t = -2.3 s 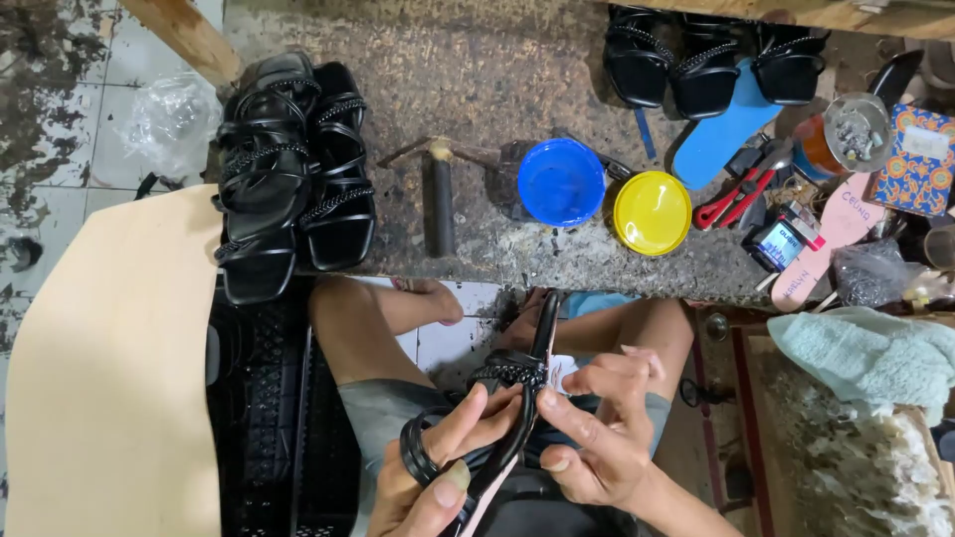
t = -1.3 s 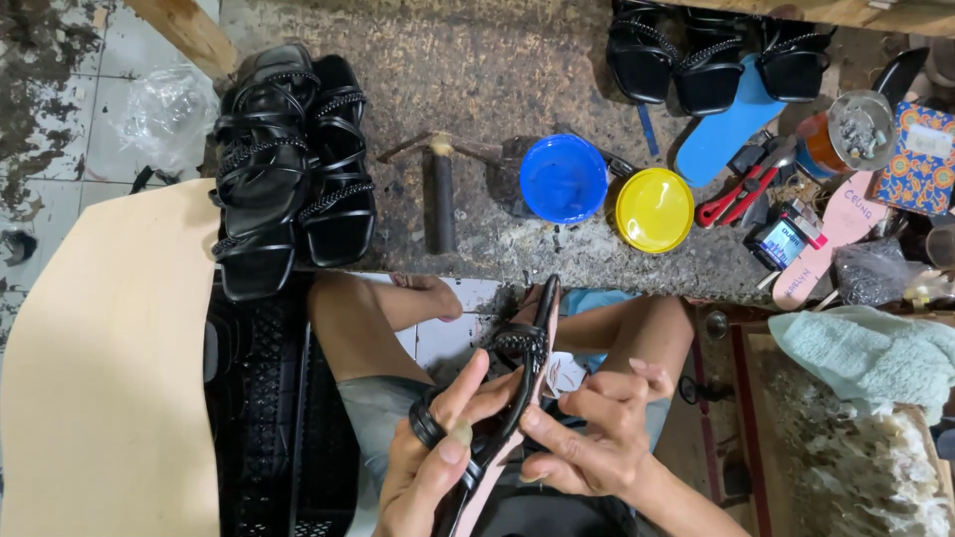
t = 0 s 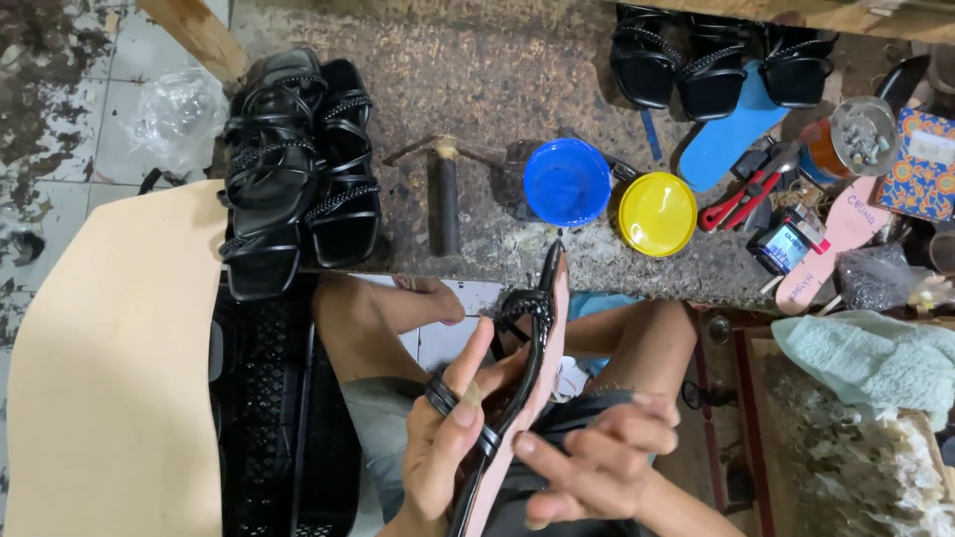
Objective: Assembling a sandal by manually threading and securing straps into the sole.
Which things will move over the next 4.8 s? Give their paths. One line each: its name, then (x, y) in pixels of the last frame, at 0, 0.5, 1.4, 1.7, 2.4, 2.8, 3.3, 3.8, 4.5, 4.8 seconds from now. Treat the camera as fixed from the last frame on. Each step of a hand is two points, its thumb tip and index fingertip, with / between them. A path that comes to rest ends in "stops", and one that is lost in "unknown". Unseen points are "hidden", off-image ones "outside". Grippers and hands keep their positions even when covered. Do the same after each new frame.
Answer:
black strappy sandal with pink underside: (524, 395) (527, 397) (522, 391) (514, 383) (487, 362) (516, 369) (522, 369) (518, 369) (519, 363) (514, 357)
left hand: (471, 406)/(481, 329) (480, 410)/(489, 328) (483, 411)/(481, 325) (484, 400)/(473, 314) (444, 373)/(432, 297) (472, 382)/(463, 301) (481, 392)/(471, 309) (476, 390)/(466, 306) (471, 401)/(462, 308) (466, 378)/(454, 293)
right hand: (536, 518)/(521, 440) (543, 466)/(534, 402) (527, 488)/(517, 429) (536, 491)/(516, 424) (572, 251)/(551, 257) (530, 501)/(504, 419) (530, 503)/(508, 437) (524, 511)/(498, 446) (532, 535)/(498, 478) (533, 534)/(497, 497)

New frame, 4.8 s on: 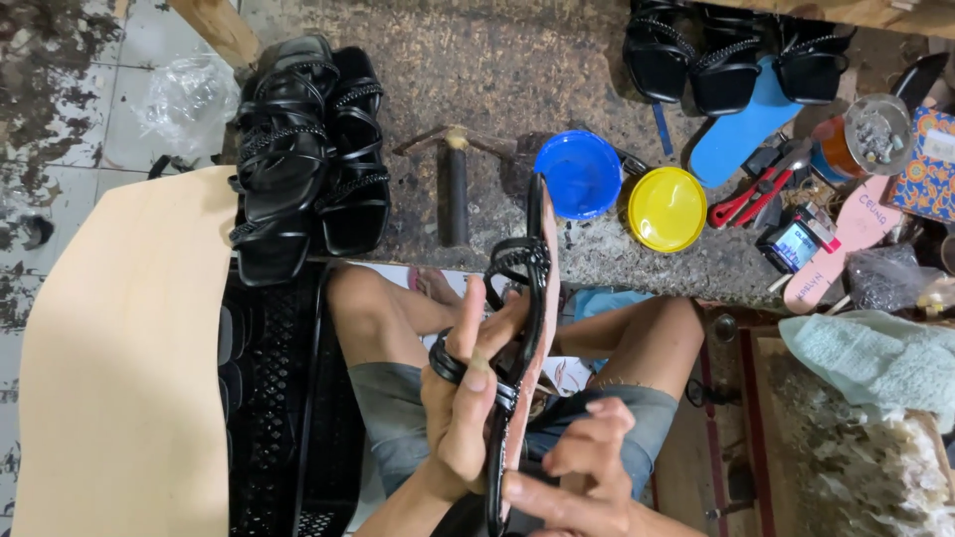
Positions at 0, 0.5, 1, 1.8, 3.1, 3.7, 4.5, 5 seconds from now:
black strappy sandal with pink underside: (527, 351) (486, 307) (501, 290) (551, 318) (494, 319) (513, 313) (548, 348) (545, 357)
left hand: (479, 370)/(467, 286) (445, 310)/(449, 267) (455, 297)/(455, 243) (489, 326)/(501, 264) (445, 316)/(457, 253) (458, 299)/(471, 256) (485, 316)/(521, 281) (484, 306)/(533, 287)
right hand: (545, 524)/(508, 488) (568, 220)/(587, 186) (610, 289)/(579, 272) (536, 526)/(508, 450) (560, 229)/(578, 196) (583, 415)/(540, 368) (525, 493)/(493, 410) (521, 514)/(505, 434)

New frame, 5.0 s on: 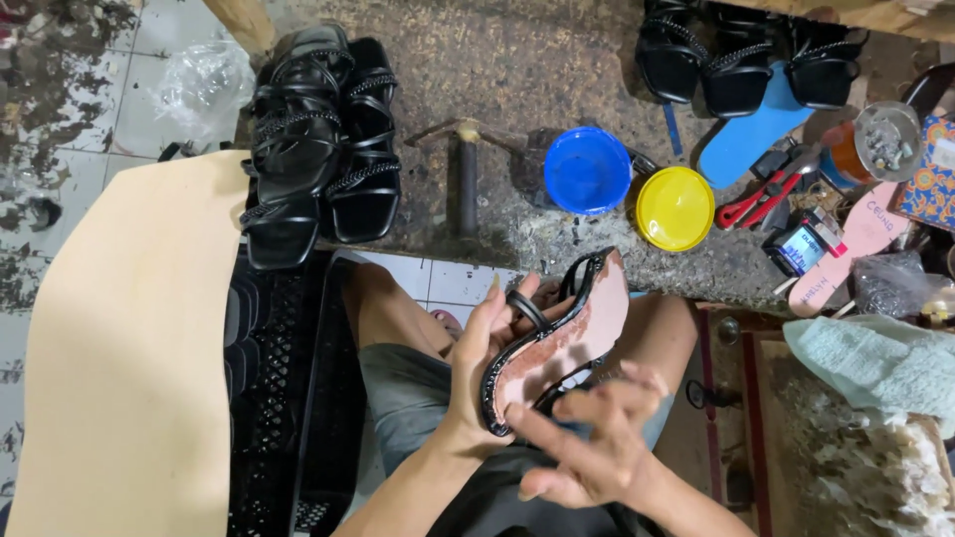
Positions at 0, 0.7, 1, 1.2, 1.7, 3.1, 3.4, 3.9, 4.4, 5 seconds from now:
black strappy sandal with pink underside: (555, 340) (557, 340) (519, 345) (494, 372) (451, 311) (542, 407) (542, 407) (537, 412) stops
left hand: (497, 286)/(545, 273) (503, 287)/(548, 277) (463, 279)/(528, 282) (448, 291)/(519, 317) (446, 317)/(446, 306) (561, 428)/(546, 346) (548, 430)/(545, 338) (553, 433)/(553, 335) (546, 428)/(553, 332) (542, 424)/(557, 325)
right hand: (529, 491)/(515, 413) (497, 481)/(495, 401) (626, 331)/(635, 315) (611, 347)/(651, 249) (579, 224)/(594, 181) (574, 438)/(559, 369) (582, 447)/(593, 357) (564, 439)/(568, 364) (570, 438)/(549, 390) (548, 421)/(553, 363)

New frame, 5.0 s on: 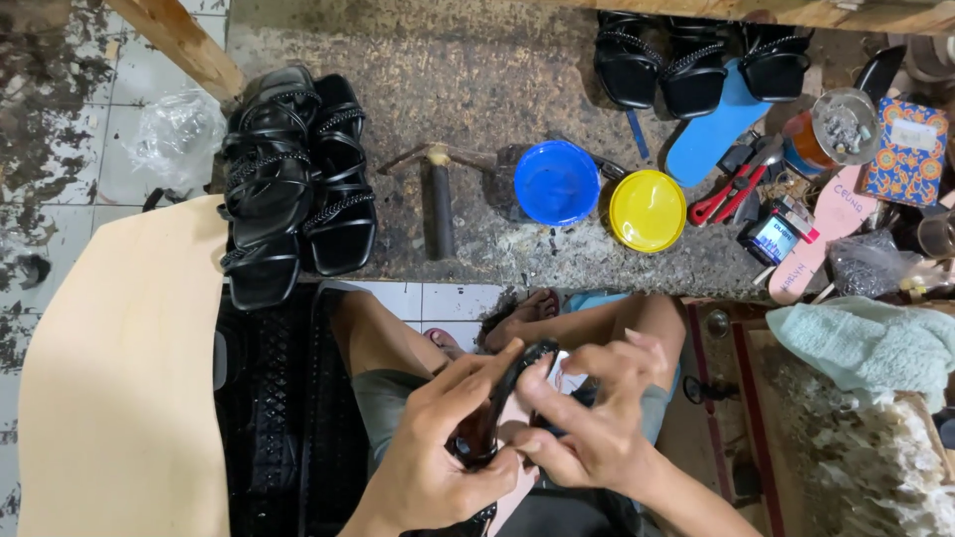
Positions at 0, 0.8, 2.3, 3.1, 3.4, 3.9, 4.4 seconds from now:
black strappy sandal with pink underside: (500, 433) (465, 415) (488, 437) (489, 422) (504, 430) (516, 432) (520, 430)
left hand: (513, 443)/(519, 345) (485, 403)/(472, 316) (512, 444)/(515, 354) (465, 398)/(447, 437) (485, 423)/(494, 438) (493, 434)/(470, 472) (498, 434)/(503, 462)
right hand: (519, 440)/(521, 382) (553, 233)/(573, 193) (557, 467)/(546, 382) (585, 361)/(603, 298) (542, 438)/(540, 377) (564, 436)/(552, 367) (550, 482)/(537, 411)

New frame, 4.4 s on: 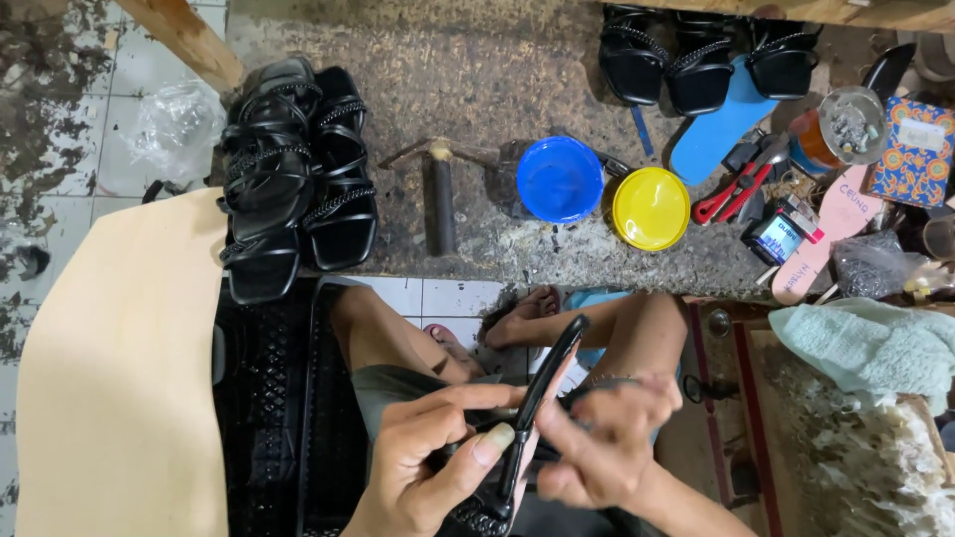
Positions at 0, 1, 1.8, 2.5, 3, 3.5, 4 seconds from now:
black strappy sandal with pink underside: (522, 430) (529, 421) (501, 407) (482, 390) (506, 407) (506, 411) (496, 423)
left hand: (500, 434)/(504, 462) (507, 428)/(526, 426) (484, 399)/(492, 416) (452, 361)/(465, 388) (479, 401)/(457, 439) (480, 400)/(450, 439) (481, 393)/(513, 373)
right hand: (551, 482)/(539, 410) (553, 461)/(543, 408) (588, 331)/(627, 390) (605, 304)/(570, 281) (536, 474)/(514, 402) (538, 479)/(515, 406) (583, 370)/(626, 275)

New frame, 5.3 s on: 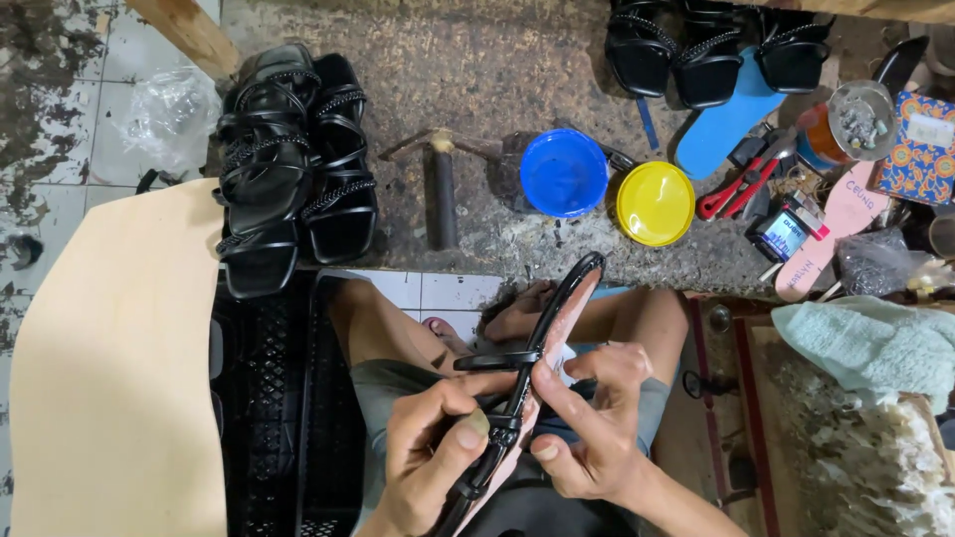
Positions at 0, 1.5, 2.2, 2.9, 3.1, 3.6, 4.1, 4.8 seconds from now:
black strappy sandal with pink underside: (519, 395) (493, 368) (500, 357) (528, 380) (527, 381) (482, 358) (480, 355) (497, 366)
left hand: (475, 423)/(483, 436) (457, 390)/(466, 400) (453, 386)/(466, 399) (487, 419)/(490, 435) (487, 419)/(490, 436) (439, 367)/(452, 389) (439, 365)/(443, 397) (464, 387)/(473, 400)
right hand: (550, 446)/(534, 369) (567, 265)/(574, 237) (568, 442)/(539, 379) (552, 492)/(528, 422) (552, 488)/(529, 423) (572, 280)/(579, 246) (563, 244)/(550, 238) (524, 517)/(504, 453)

